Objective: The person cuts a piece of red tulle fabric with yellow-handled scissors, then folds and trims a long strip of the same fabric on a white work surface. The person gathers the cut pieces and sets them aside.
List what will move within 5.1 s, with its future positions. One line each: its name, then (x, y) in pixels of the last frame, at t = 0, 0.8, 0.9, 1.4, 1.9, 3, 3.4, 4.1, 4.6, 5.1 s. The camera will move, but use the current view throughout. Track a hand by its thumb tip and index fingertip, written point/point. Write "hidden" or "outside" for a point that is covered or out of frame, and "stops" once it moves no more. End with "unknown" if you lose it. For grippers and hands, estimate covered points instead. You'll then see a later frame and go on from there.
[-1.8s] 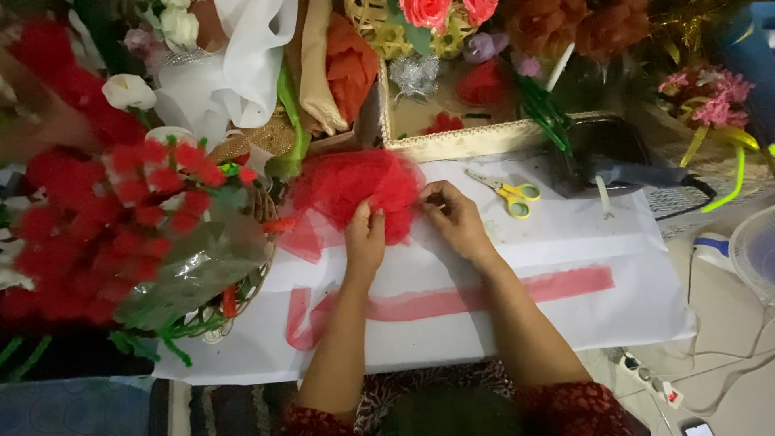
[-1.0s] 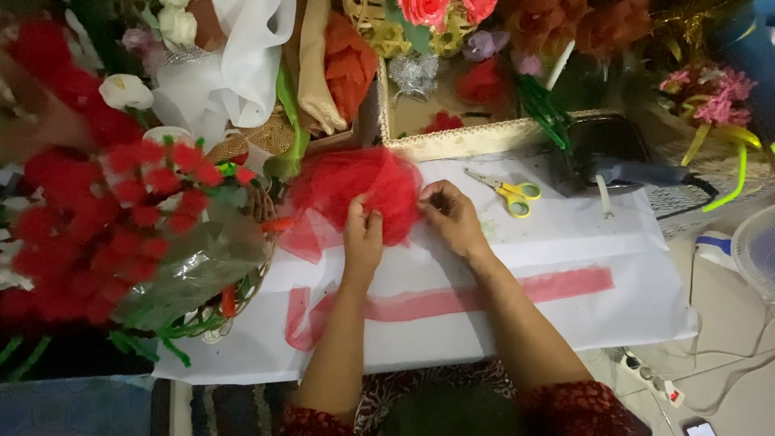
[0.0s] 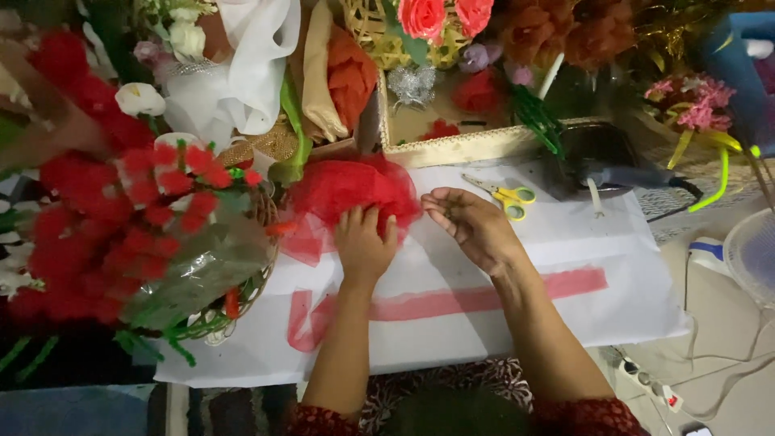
yellow-handled scissors: (501, 196) (501, 196) (501, 196) (501, 196) (501, 196) (501, 196) (502, 202) (593, 257) (603, 264) (558, 229)
left hand: (393, 215)/(380, 209) (349, 215)/(340, 202) (364, 209)/(339, 200) (368, 218)/(346, 197) (395, 228)/(375, 201) (444, 278)/(428, 243) (440, 312)/(441, 294) (452, 318)/(447, 292) (535, 347)/(528, 307) (535, 349)/(527, 307)
right hand: (451, 213)/(434, 192) (623, 242)/(609, 229) (665, 240)/(652, 219) (570, 259)/(566, 247) (493, 235)/(495, 236) (501, 222)/(497, 205) (518, 217)/(520, 200) (607, 268)/(603, 249) (615, 286)/(615, 258) (571, 242)/(579, 227)

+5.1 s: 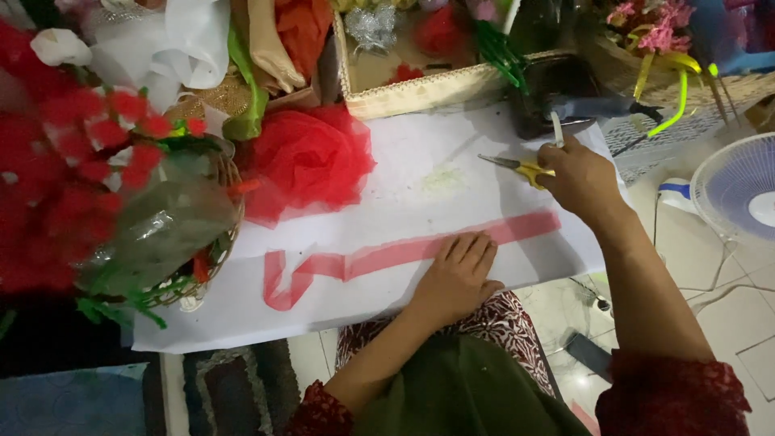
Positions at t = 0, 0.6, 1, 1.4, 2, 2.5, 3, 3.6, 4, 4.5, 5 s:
yellow-handled scissors: (523, 168) (510, 159) (510, 159) (510, 159) (511, 160) (556, 183) (584, 195) (564, 198) (561, 201) stops
left hand: (503, 284)/(495, 245) (504, 284)/(495, 243) (502, 283)/(493, 243) (500, 282)/(495, 242) (502, 284)/(494, 245) (502, 283)/(496, 245) (503, 285)/(494, 245) (486, 277)/(485, 242) (363, 267)/(363, 246) (384, 282)/(380, 269) (359, 275)/(354, 252)
right hand: (537, 181)/(544, 166) (547, 220)/(567, 217) (549, 221)/(560, 217) (551, 221)/(563, 213) (538, 170)/(532, 161) (591, 198)/(573, 185) (592, 213)/(595, 191) (564, 218)/(582, 191) (561, 222)/(578, 192) stops

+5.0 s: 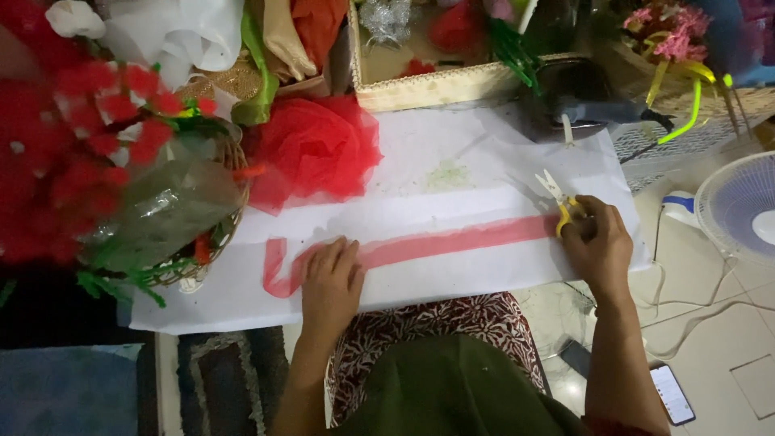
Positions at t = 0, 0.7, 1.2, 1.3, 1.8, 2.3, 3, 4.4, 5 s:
yellow-handled scissors: (562, 202) (531, 164) (515, 160) (512, 157) (497, 156) stops
left hand: (360, 265)/(356, 242) (338, 278)/(338, 247) (336, 265)/(335, 250) (337, 265)/(336, 243) (341, 261)/(332, 259) (336, 260)/(332, 267) (332, 250)/(330, 233) (310, 264)/(304, 266) (308, 249)/(307, 243)
right hand: (567, 226)/(580, 198) (540, 181)/(547, 160) (527, 178)/(530, 164) (525, 172)/(529, 162) (555, 199)/(560, 189) (556, 222)/(565, 223) (560, 214)/(565, 207) stops

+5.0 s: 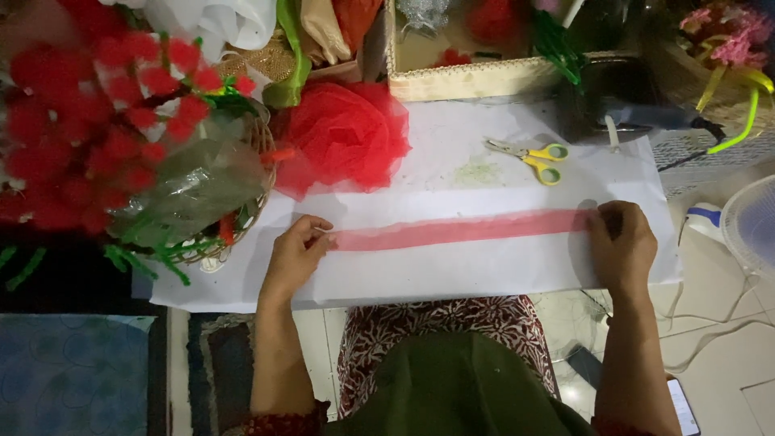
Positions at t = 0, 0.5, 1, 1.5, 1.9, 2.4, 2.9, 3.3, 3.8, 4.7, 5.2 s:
left hand: (332, 237)/(330, 231) (324, 234)/(323, 225) (326, 241)/(323, 225) (332, 250)/(323, 225) (372, 244)/(373, 236) (370, 239)/(374, 236) (368, 240)/(371, 236) (346, 239)/(339, 221) (339, 236)/(338, 236) (350, 244)/(354, 236) (349, 248)/(355, 232)
right hand: (594, 217)/(602, 211) (595, 216)/(603, 212) (593, 217)/(605, 211) (593, 218)/(600, 215) (537, 231)/(536, 224) (441, 239)/(442, 242) (445, 241)/(440, 243) (444, 228)/(443, 217) (443, 230)/(445, 224) (453, 230)/(457, 224) (465, 226)/(463, 215)

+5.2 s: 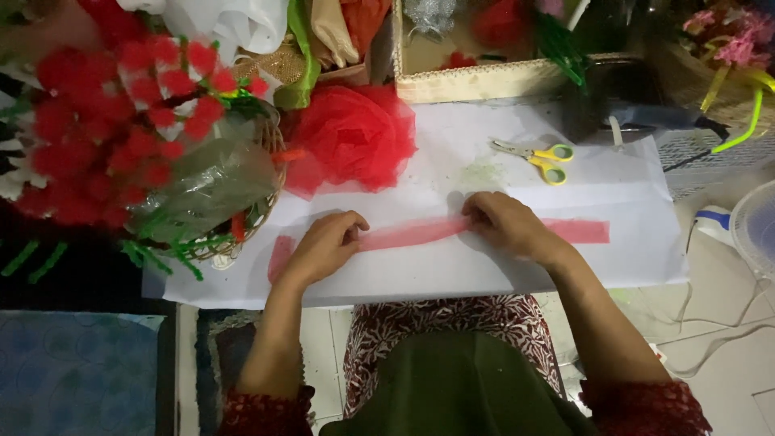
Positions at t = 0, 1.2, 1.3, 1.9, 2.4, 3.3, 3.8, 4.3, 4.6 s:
yellow-handled scissors: (536, 156) (536, 156) (536, 156) (536, 156) (536, 156) (536, 156) (536, 156) (536, 159) (554, 176)
left hand: (358, 247)/(363, 232) (351, 238)/(351, 246) (351, 235)/(350, 244) (354, 237)/(354, 248) (343, 234)/(336, 252) (335, 229)/(323, 224) (409, 252)/(395, 231) (460, 271)/(448, 246) (461, 268)/(450, 244)
right hand: (472, 227)/(469, 216) (472, 224)/(465, 220) (473, 226)/(466, 220) (482, 220)/(469, 217) (476, 231)/(471, 224) (578, 220)/(583, 211) (589, 229)/(598, 215) (557, 177)/(550, 161) (583, 188)/(575, 182)

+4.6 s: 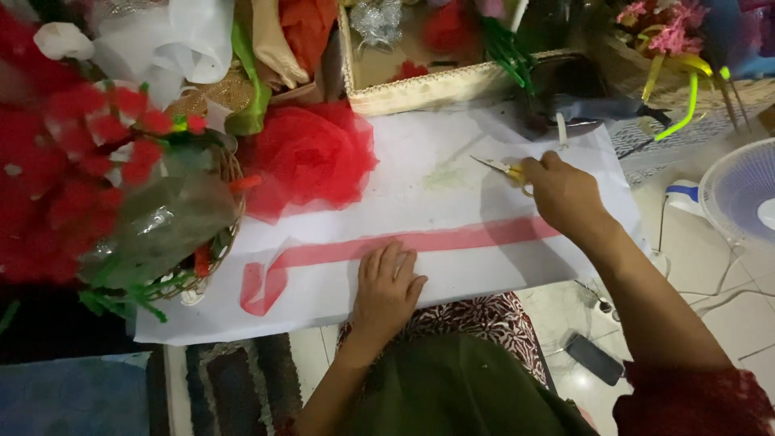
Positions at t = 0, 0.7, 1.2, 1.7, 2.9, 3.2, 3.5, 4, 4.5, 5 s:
yellow-handled scissors: (510, 172) (625, 244) (615, 231) (606, 230) (474, 159) (467, 150) (466, 148) (467, 146) (541, 186) (609, 229)
left hand: (428, 274)/(415, 251) (499, 255)/(517, 240) (510, 239)/(539, 220) (513, 241)/(538, 223) (560, 271)/(570, 243) (569, 282)/(574, 245) (580, 309)/(576, 269) (581, 327)/(567, 277) (506, 230)/(510, 222) (506, 234)/(533, 220)
right hand: (540, 181)/(531, 176) (644, 270)/(640, 241) (639, 253)/(621, 229) (637, 248)/(611, 225) (486, 172)/(485, 154) (477, 164)/(479, 146) (476, 162)/(479, 145) (478, 161)/(479, 143) (559, 201)/(551, 179) (630, 257)/(616, 225)

